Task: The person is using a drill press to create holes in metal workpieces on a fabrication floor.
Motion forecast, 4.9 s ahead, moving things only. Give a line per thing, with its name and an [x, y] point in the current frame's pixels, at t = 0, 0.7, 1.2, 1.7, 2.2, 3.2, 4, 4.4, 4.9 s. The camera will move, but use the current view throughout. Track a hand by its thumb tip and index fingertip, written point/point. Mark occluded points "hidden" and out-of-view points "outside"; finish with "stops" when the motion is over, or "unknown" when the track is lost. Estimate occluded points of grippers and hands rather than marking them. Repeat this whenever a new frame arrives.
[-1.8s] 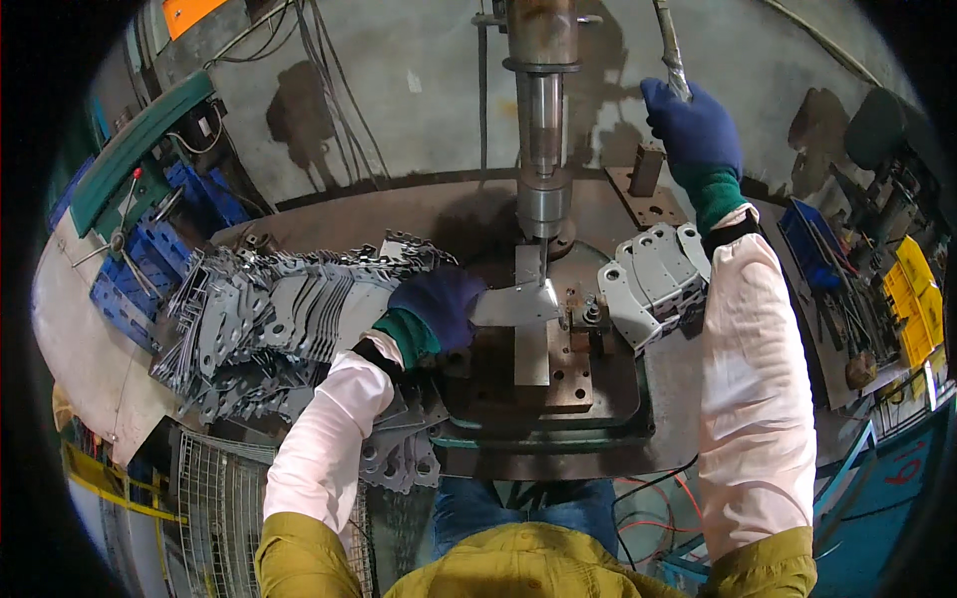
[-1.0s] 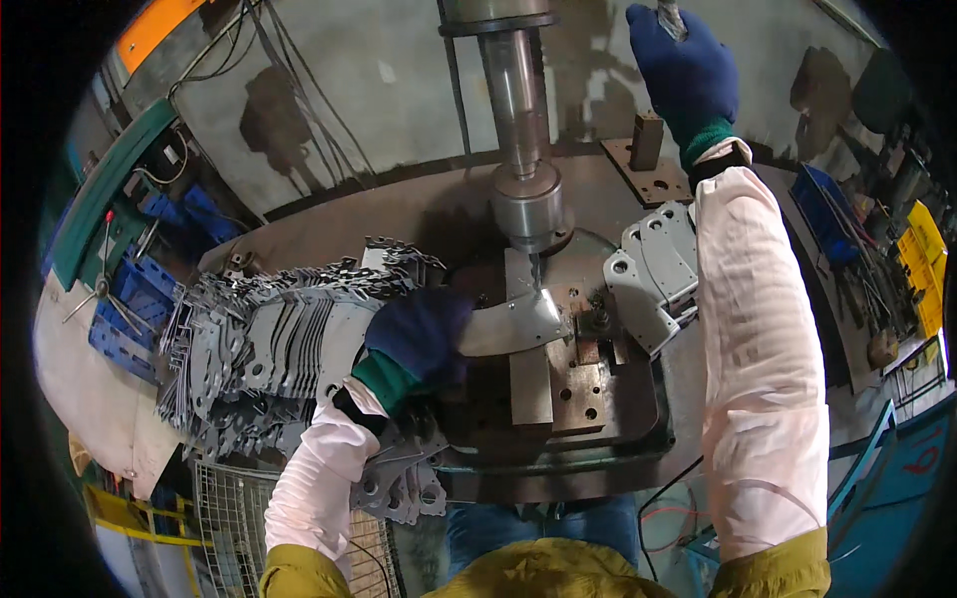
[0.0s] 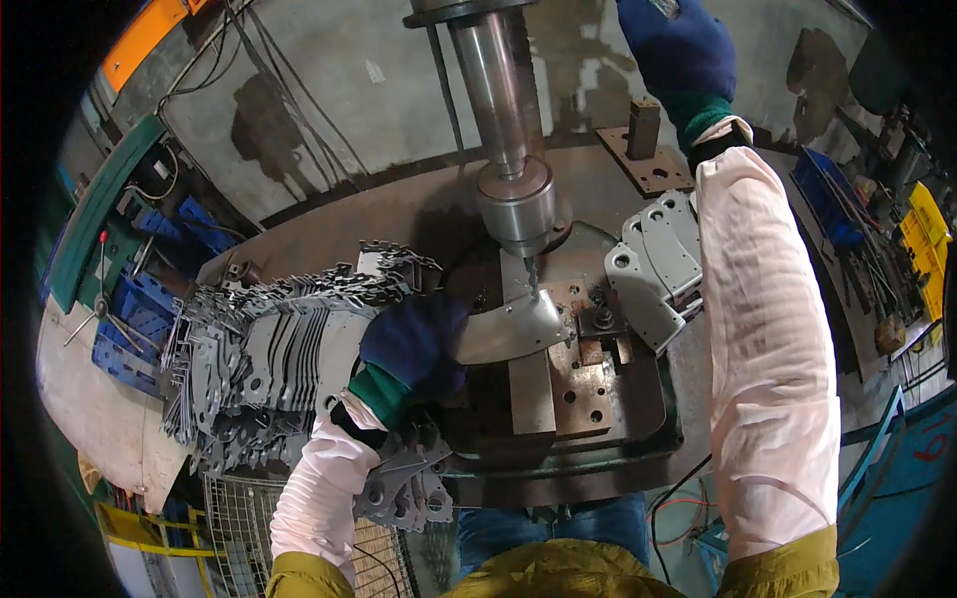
curved gray metal plate: [492, 333] [505, 329] [501, 332] [503, 329] [497, 290] stops
tape-wrapped drill press feed lever: [665, 6] [680, 14] [673, 11] outside [692, 13] outside [673, 9] [676, 13] hidden
left hand: [449, 355]/[459, 314] [460, 350]/[470, 312] [465, 359]/[471, 312] [463, 363]/[460, 329] [464, 317]/[465, 293] [466, 312]/[467, 285] [462, 324]/[464, 291] stops
right hand: outside/[639, 7] outside/[650, 8] outside/[654, 7] [634, 1]/[650, 10] [648, 29]/[670, 65] [655, 34]/[644, 12] outside/[657, 14] outside/[649, 10] outside/[649, 8]

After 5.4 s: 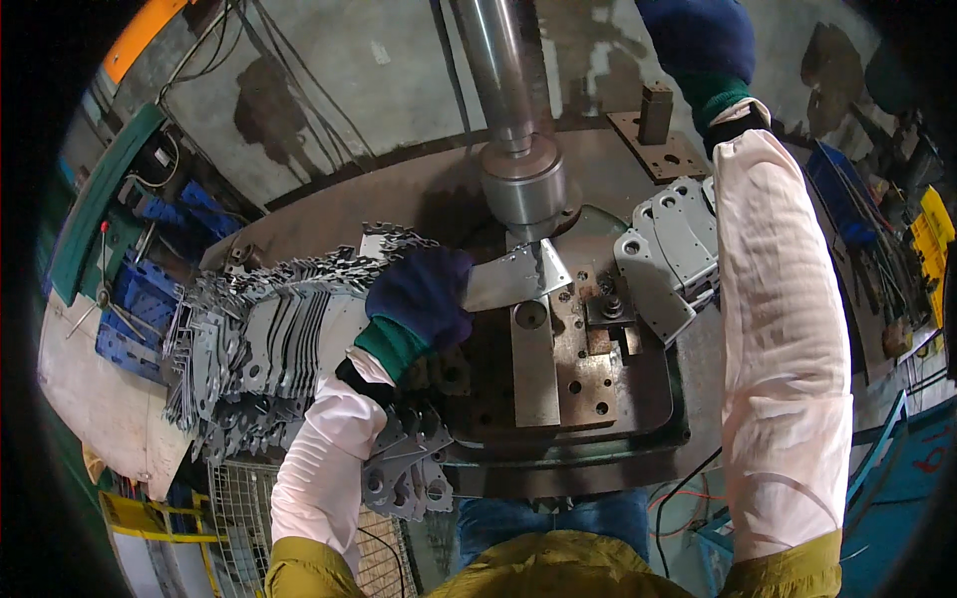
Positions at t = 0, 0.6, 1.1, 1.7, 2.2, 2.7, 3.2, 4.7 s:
left hand: [463, 307]/[463, 276] [464, 306]/[464, 278] [453, 289]/[460, 262] [449, 284]/[463, 257] stops
right hand: outside outside [654, 7]/[676, 40] outside/[673, 29] outside/[668, 21] outside outside outside

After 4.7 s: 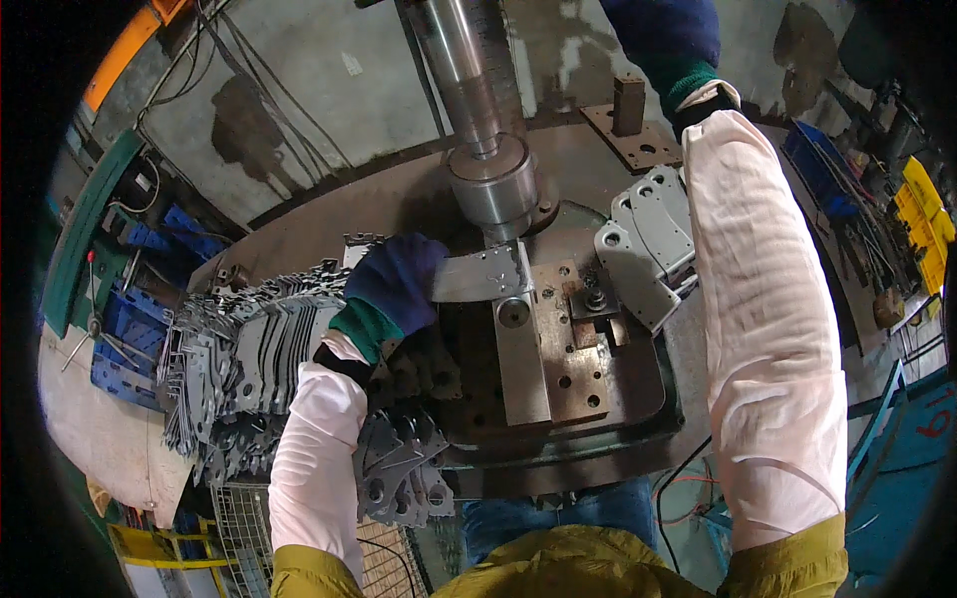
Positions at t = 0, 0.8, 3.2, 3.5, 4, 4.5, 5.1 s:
curved gray metal plate: [465, 278] [466, 279] [315, 511] [330, 509] stops
curved gray metal plate: [632, 278] [632, 278] [632, 278] [632, 278] [622, 267] [597, 320] [531, 441]
tape-wrapped drill press feed lever: hidden outside [679, 3] outside stops
left hand: [430, 297]/[437, 260] [428, 291]/[435, 262] [376, 529]/[361, 503] [391, 551]/[389, 534] [513, 544]/[526, 529] [600, 529]/[629, 503] [547, 504]/[569, 463]
right hand: outside outside [704, 90]/[674, 57] [679, 252]/[684, 184] [660, 305]/[633, 278] [761, 302]/[757, 246] [592, 514]/[560, 507]

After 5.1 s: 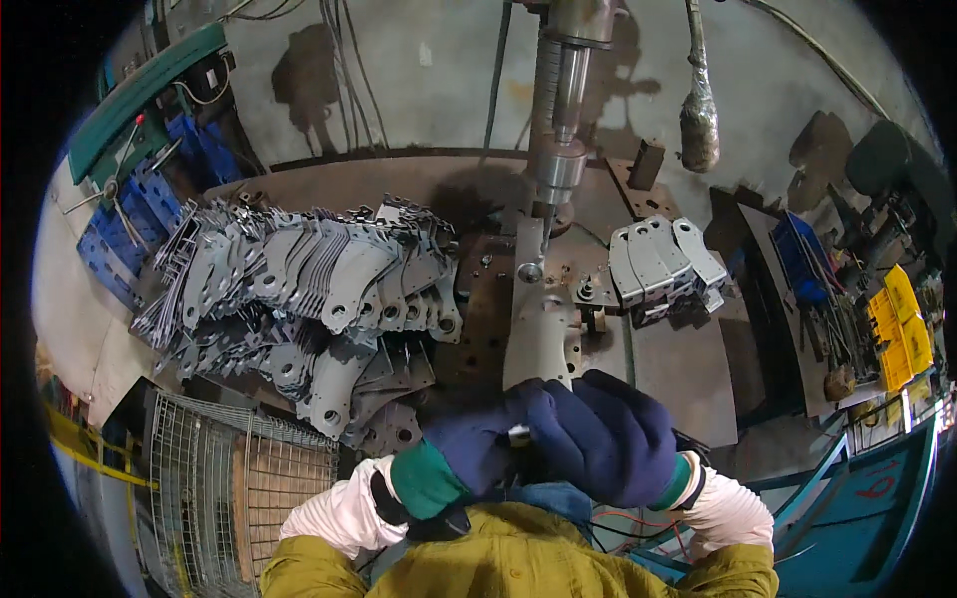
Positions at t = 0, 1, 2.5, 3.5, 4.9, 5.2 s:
curved gray metal plate: [535, 351] [503, 340] [489, 316] [493, 332] [514, 314] [513, 315]
tape-wrapped drill press feed lever: [698, 78] [698, 78] [698, 78] [698, 78] [688, 56] [692, 52]
left hand: [534, 413]/[552, 394] [473, 372]/[484, 360] [476, 371]/[480, 341] [470, 349]/[484, 348] [508, 346]/[513, 340] [504, 344]/[513, 339]
right hand: [569, 430]/[553, 401] [573, 454]/[570, 409] [576, 461]/[564, 425] [582, 457]/[572, 423] [660, 66]/[664, 73] [666, 58]/[671, 69]

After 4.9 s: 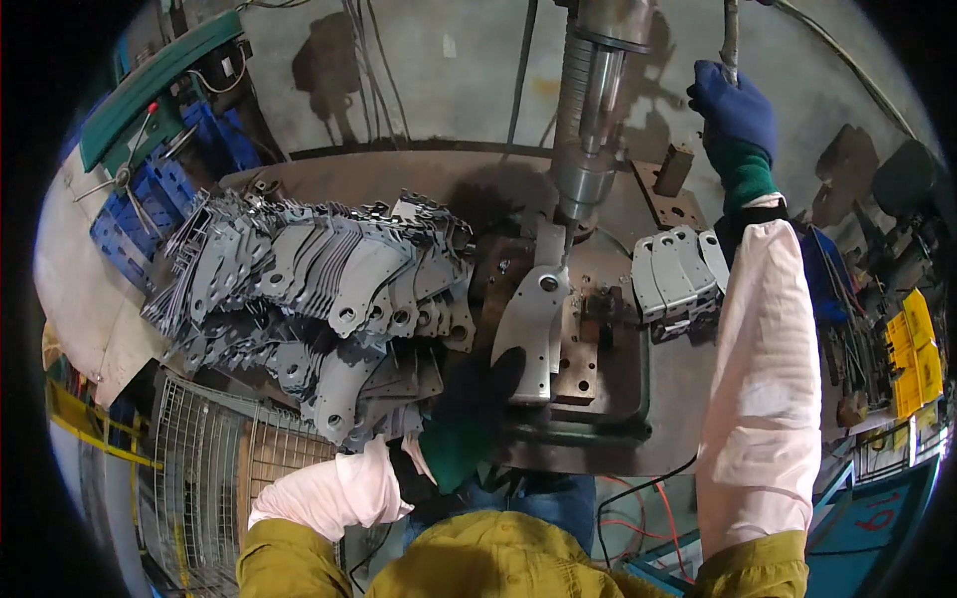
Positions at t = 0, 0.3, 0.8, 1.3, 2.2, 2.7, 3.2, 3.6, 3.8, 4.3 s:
curved gray metal plate: [529, 329] [529, 330] [524, 328] [522, 331] [521, 332] [520, 333] [522, 326] [505, 318] [523, 319] [531, 291]
tape-wrapped drill press feed lever: [730, 60] [734, 56] [727, 61] hidden hidden hidden [714, 55] [736, 73] [744, 79] [735, 73]
left hand: [521, 363]/[526, 354] [517, 360]/[527, 353] [525, 368]/[528, 358] [519, 366]/[514, 365] [519, 374]/[508, 362] [496, 374]/[508, 367] [524, 371]/[528, 362] [494, 379]/[485, 342] [498, 336]/[493, 335] [491, 331]/[508, 287]
right hand: [697, 68]/[701, 75] [704, 60]/[708, 72] [708, 47]/[709, 66] [707, 48]/[710, 62] [705, 41]/[706, 58] [705, 41]/[710, 58] [703, 50]/[708, 67] [695, 79]/[702, 114] [710, 82]/[713, 117] [704, 72]/[704, 99]

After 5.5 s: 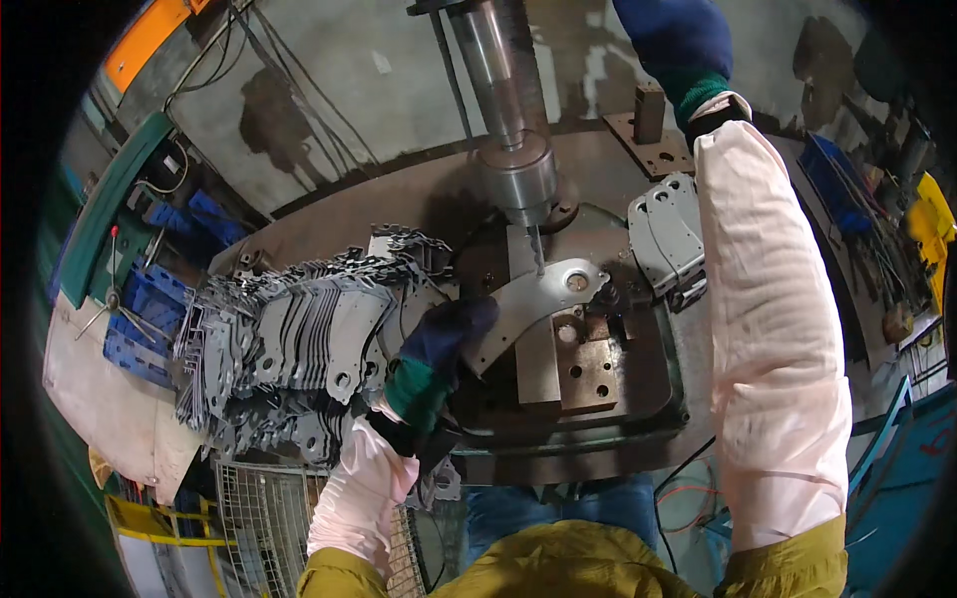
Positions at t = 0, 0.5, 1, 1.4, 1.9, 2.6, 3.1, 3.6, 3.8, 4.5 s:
curved gray metal plate: [525, 305] [528, 303] [527, 306] [528, 305] [526, 304] [523, 300] [509, 275] stops
left hand: [475, 343]/[489, 318] [479, 347]/[493, 314] [479, 340]/[490, 312] [473, 322]/[491, 307] [474, 336]/[489, 311] [477, 338]/[484, 302] [478, 318]/[483, 283] [469, 317]/[474, 275] [470, 323]/[478, 275] [463, 315]/[480, 278]
right hand: outside outside outside outside outside outside/[636, 18] outside/[650, 31] outside/[643, 1] outside outside

